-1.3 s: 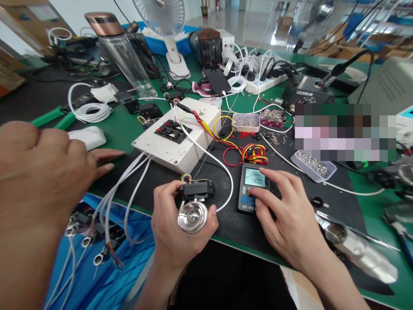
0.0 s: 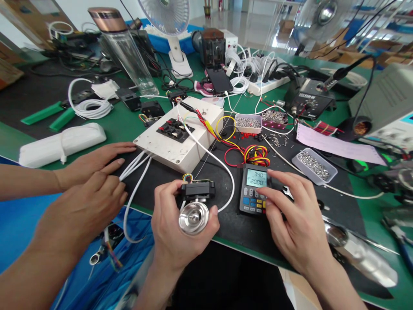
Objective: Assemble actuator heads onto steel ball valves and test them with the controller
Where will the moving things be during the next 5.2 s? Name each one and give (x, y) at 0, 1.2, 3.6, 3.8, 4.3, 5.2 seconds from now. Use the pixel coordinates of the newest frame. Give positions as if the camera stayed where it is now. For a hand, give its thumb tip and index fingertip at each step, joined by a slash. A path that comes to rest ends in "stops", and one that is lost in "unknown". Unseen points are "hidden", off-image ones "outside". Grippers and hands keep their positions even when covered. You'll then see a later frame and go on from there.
right hand: (272, 200)/(260, 192) (271, 200)/(259, 194) (268, 202)/(258, 194) (276, 197)/(266, 191) (262, 211)/(255, 199) (276, 205)/(268, 208)

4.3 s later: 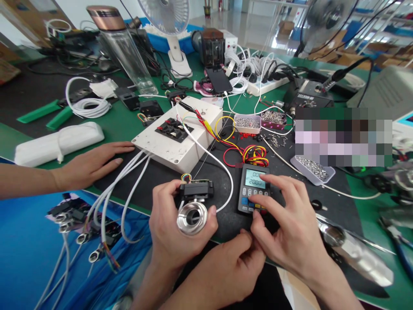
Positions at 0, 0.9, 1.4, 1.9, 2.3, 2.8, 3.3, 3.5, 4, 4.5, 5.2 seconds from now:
right hand: (260, 212)/(253, 200) (274, 205)/(266, 208) (266, 210)/(255, 203) (267, 209)/(254, 203) (278, 206)/(268, 205) (281, 205)/(270, 206) (281, 207)/(269, 207) (276, 206)/(266, 209) (280, 207)/(268, 208) (274, 205)/(262, 197) (267, 207)/(252, 197)

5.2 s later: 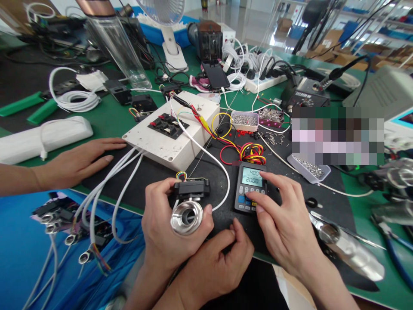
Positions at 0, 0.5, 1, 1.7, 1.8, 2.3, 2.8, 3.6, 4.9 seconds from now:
left hand: (204, 204)/(183, 182) (204, 205)/(184, 183) (203, 206)/(184, 183) (206, 205)/(184, 182) (206, 205)/(184, 182) (207, 207)/(183, 184) (210, 208)/(187, 181) (212, 210)/(203, 185) (214, 209)/(203, 186)
right hand: (264, 206)/(248, 195) (275, 206)/(256, 196) (288, 207)/(267, 200) (298, 204)/(275, 200) (298, 204)/(276, 200) (305, 207)/(281, 202) (330, 232)/(304, 221) outside (412, 252)/(383, 237)

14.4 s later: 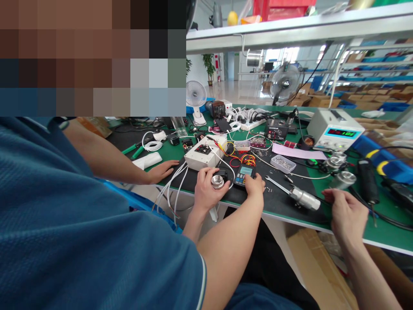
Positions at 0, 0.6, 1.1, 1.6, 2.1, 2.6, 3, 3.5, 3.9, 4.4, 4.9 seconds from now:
left hand: (227, 181)/(220, 170) (231, 186)/(231, 174) (238, 185)/(240, 181) (237, 187)/(241, 181) (238, 188)/(241, 181) (236, 186)/(237, 183) (229, 185)/(228, 168) (224, 187)/(220, 169) (224, 185)/(219, 168) stops

